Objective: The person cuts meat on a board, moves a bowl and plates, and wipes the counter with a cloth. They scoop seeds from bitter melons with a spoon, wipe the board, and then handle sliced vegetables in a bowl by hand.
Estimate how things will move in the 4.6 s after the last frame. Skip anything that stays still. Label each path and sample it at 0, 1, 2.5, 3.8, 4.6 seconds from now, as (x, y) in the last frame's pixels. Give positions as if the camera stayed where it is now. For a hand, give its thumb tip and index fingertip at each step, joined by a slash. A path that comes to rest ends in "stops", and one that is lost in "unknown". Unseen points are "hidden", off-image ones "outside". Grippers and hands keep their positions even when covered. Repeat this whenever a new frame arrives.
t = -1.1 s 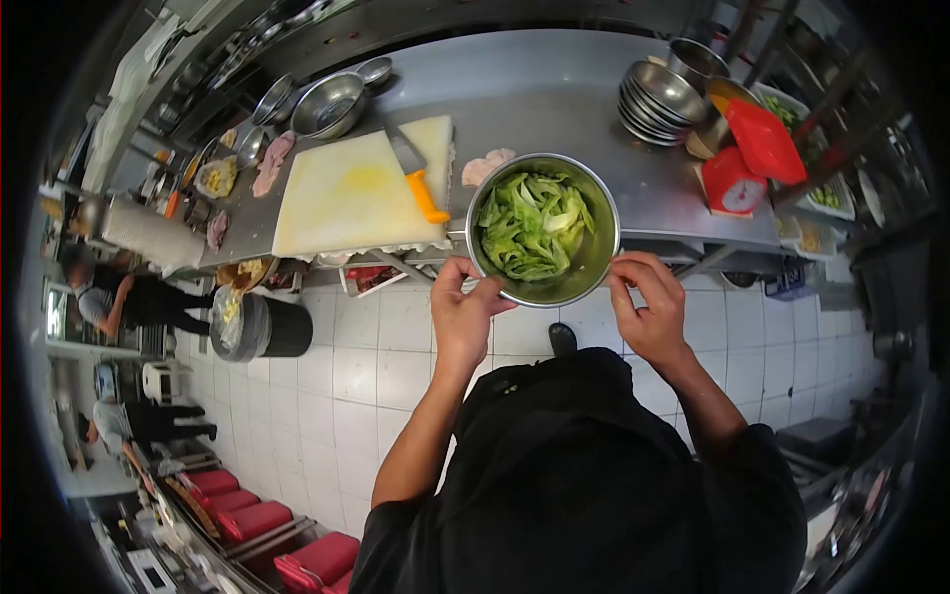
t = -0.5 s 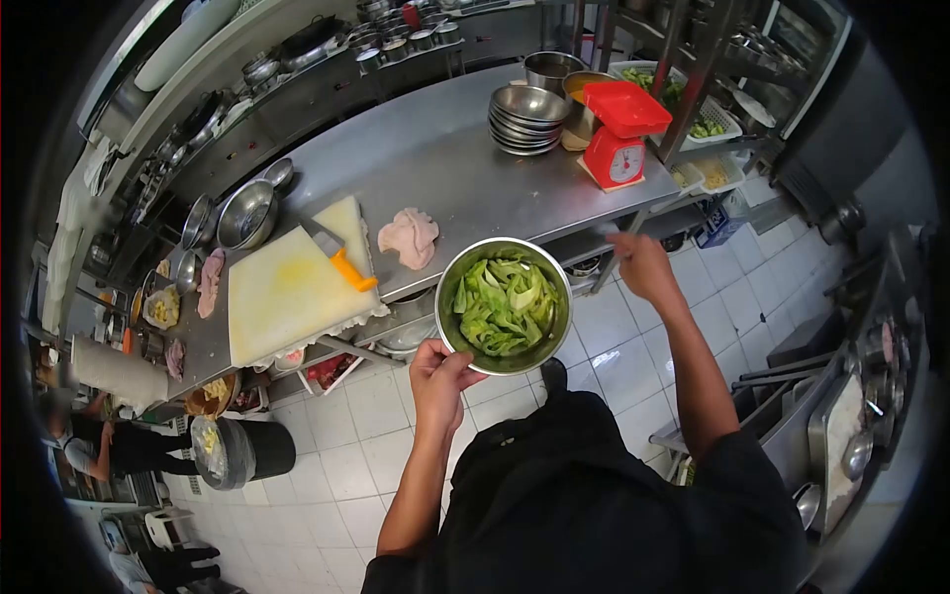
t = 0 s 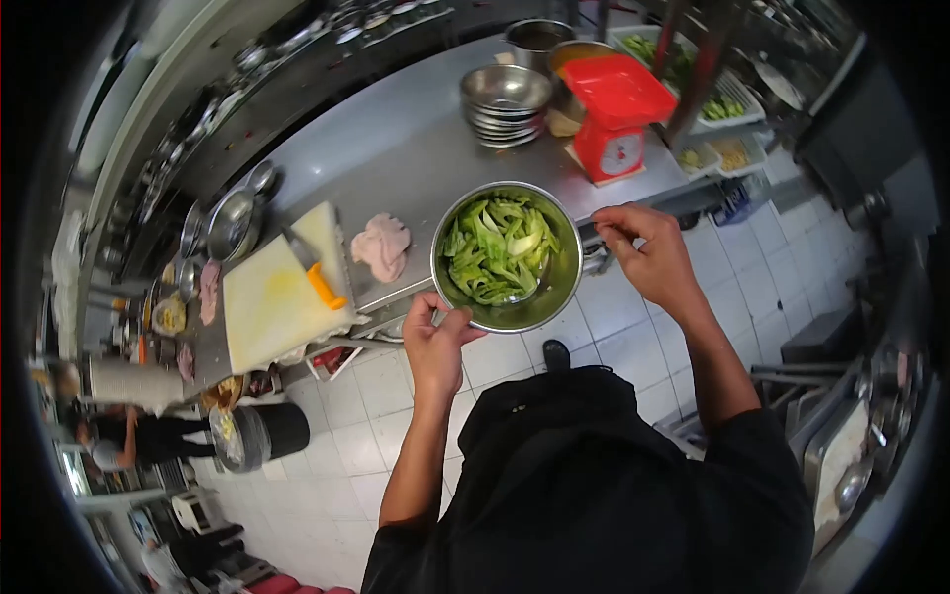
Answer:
stainless steel mixing bowl: (506, 257) (819, 264) (899, 209) (883, 151) (881, 152)
sliced green vegetables: (499, 249) (820, 265) (899, 208) (881, 149) (877, 152)
left hand: (465, 309)/(455, 306) (798, 261)/(797, 252) (891, 205)/(889, 200) (879, 155)/(878, 152) (875, 153)/(873, 150)
right hand: (608, 232)/(600, 219) (873, 345)/(872, 341) (907, 213)/(906, 209) (889, 168)/(888, 156) (879, 150)/(875, 140)

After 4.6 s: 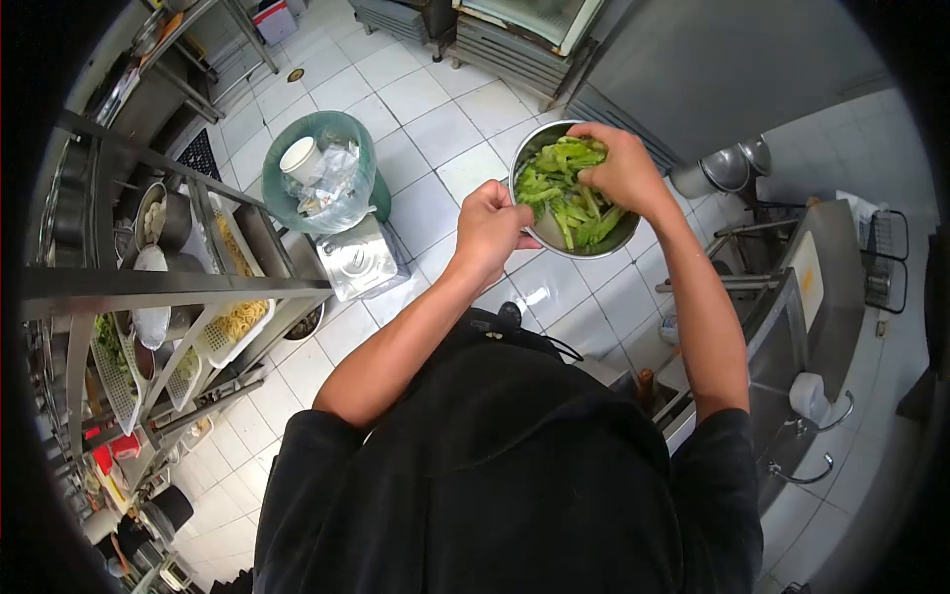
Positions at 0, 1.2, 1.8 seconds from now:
stainless steel mixing bowl: (576, 190) (616, 171) (787, 234)
sliced green vegetables: (568, 187) (607, 174) (783, 235)
left hand: (530, 212)/(512, 208) (563, 185)/(549, 177) (756, 190)/(749, 187)
right hand: (587, 174)/(577, 136) (638, 246)/(647, 213) (774, 261)/(779, 265)

